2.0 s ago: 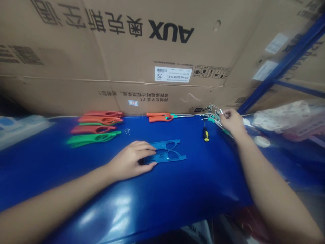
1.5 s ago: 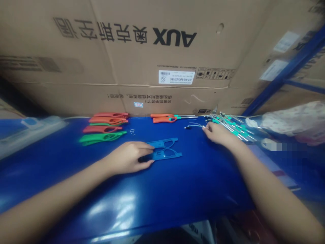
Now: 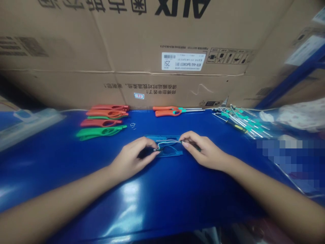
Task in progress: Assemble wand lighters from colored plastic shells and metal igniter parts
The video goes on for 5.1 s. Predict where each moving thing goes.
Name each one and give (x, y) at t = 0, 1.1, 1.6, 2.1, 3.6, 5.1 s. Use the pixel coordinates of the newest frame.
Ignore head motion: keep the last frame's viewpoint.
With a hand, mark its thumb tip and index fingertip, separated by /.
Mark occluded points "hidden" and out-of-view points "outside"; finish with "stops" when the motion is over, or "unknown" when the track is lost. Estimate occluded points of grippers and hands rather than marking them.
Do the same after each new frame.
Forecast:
metal igniter wand with wires: (184, 142) (184, 148) (183, 150) (186, 150) (182, 155) (185, 155)
left hand: (157, 153)/(156, 150) (150, 151)/(157, 147) (156, 150)/(161, 146) (158, 153)/(163, 148) stops
right hand: (183, 145)/(180, 143) (184, 150)/(176, 147) (183, 155)/(176, 152) (185, 153)/(182, 151) (183, 157)/(179, 156) (183, 158)/(180, 156)

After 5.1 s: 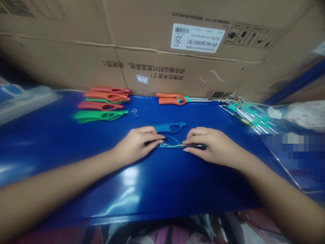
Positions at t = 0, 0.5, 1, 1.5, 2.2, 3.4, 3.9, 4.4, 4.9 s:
left hand: (161, 142)/(167, 138) (162, 142)/(168, 138) (161, 143)/(168, 139) (161, 148)/(169, 145) (161, 142)/(168, 139) (161, 151)/(171, 145) (160, 152)/(171, 146) (162, 150)/(170, 140) (161, 150)/(171, 143)
right hand: (186, 147)/(182, 146) (184, 143)/(185, 145) (182, 146)/(181, 147) (183, 146)/(182, 145) (183, 149)/(179, 149) (181, 148)/(177, 141) (182, 149)/(177, 143) (181, 149)/(176, 142) (181, 150)/(178, 147)

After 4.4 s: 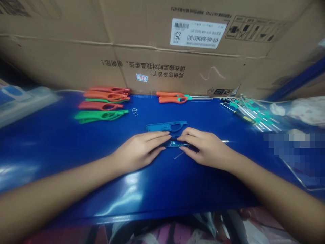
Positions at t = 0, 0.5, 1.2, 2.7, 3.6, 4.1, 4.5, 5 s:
left hand: (163, 149)/(172, 139) (163, 149)/(172, 142) (162, 148)/(172, 146) (161, 150)/(177, 146) (161, 149)/(176, 145) (162, 149)/(176, 145) (161, 148)/(176, 145) (163, 148)/(174, 141)
right hand: (182, 148)/(177, 141) (183, 149)/(180, 146) (184, 148)/(181, 147) (184, 147)/(179, 147) (185, 146)/(179, 144) (185, 145)/(178, 145) (184, 145)/(179, 146) (185, 141)/(181, 143)

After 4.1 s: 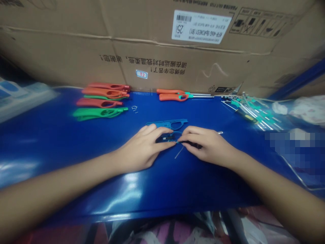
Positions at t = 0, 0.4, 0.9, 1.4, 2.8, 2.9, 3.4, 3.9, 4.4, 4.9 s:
metal igniter wand with wires: (187, 140) (187, 141) (188, 139) (188, 141) (187, 140) (187, 139) (187, 139) (192, 138) stops
left hand: (162, 147)/(176, 143) (161, 147)/(177, 144) (163, 147)/(175, 139) (165, 147)/(176, 139) (165, 147)/(176, 139) (165, 147)/(176, 139) (165, 146)/(176, 139) (164, 146)/(173, 136) (165, 145)/(171, 139) (166, 146)/(174, 136)
right hand: (185, 144)/(179, 143) (185, 144)/(179, 144) (185, 140)/(182, 142) (185, 141)/(182, 144) (187, 139)/(184, 144) (186, 139)/(183, 143) (183, 139)/(183, 143) (189, 135)/(186, 135) (183, 142)/(180, 138) (180, 144)/(175, 139)

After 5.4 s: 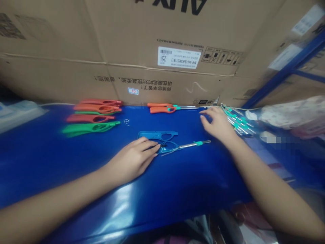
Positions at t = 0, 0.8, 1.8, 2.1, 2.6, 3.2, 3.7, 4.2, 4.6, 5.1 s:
blue plastic lighter shell base: (163, 148) (163, 148) (163, 148) (163, 148) (163, 148) (163, 148) (163, 148) (160, 148) stops
blue plastic lighter shell cover: (158, 136) (158, 136) (158, 136) (158, 136) (158, 136) (158, 136) (158, 136) (146, 132) (147, 131) (155, 133)
small green plastic trigger: hidden hidden hidden (197, 122) (190, 123) (188, 125) (185, 126) (170, 144) (168, 146) (168, 146)
left hand: (156, 155)/(163, 148) (153, 155)/(162, 146) (152, 154)/(163, 146) (152, 154)/(163, 147) (153, 153)/(163, 146) (153, 154)/(163, 146) (156, 153)/(159, 144) (155, 153)/(161, 146) (156, 153)/(158, 140) (155, 153)/(162, 144)
right hand: (202, 117)/(198, 114) (215, 114)/(213, 114) (204, 112)/(205, 112) (191, 124)/(191, 124) (187, 124)/(187, 123) (186, 129)/(190, 124) (187, 128)/(190, 130) (176, 145)/(179, 147) (176, 146)/(176, 148) (175, 147)/(176, 149)

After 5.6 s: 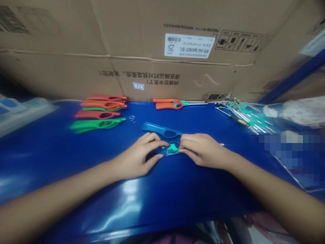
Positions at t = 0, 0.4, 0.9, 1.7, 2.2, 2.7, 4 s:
left hand: (162, 155)/(171, 147) (162, 155)/(170, 148) (162, 156)/(173, 145) (160, 155)/(175, 148) (161, 156)/(172, 154) (161, 156)/(171, 154) (162, 155)/(169, 146)
right hand: (181, 150)/(183, 154) (183, 152)/(182, 155) (183, 153)/(181, 155) (182, 154)/(175, 150) (183, 160)/(181, 160) (185, 151)/(188, 153) (183, 160)/(178, 153)

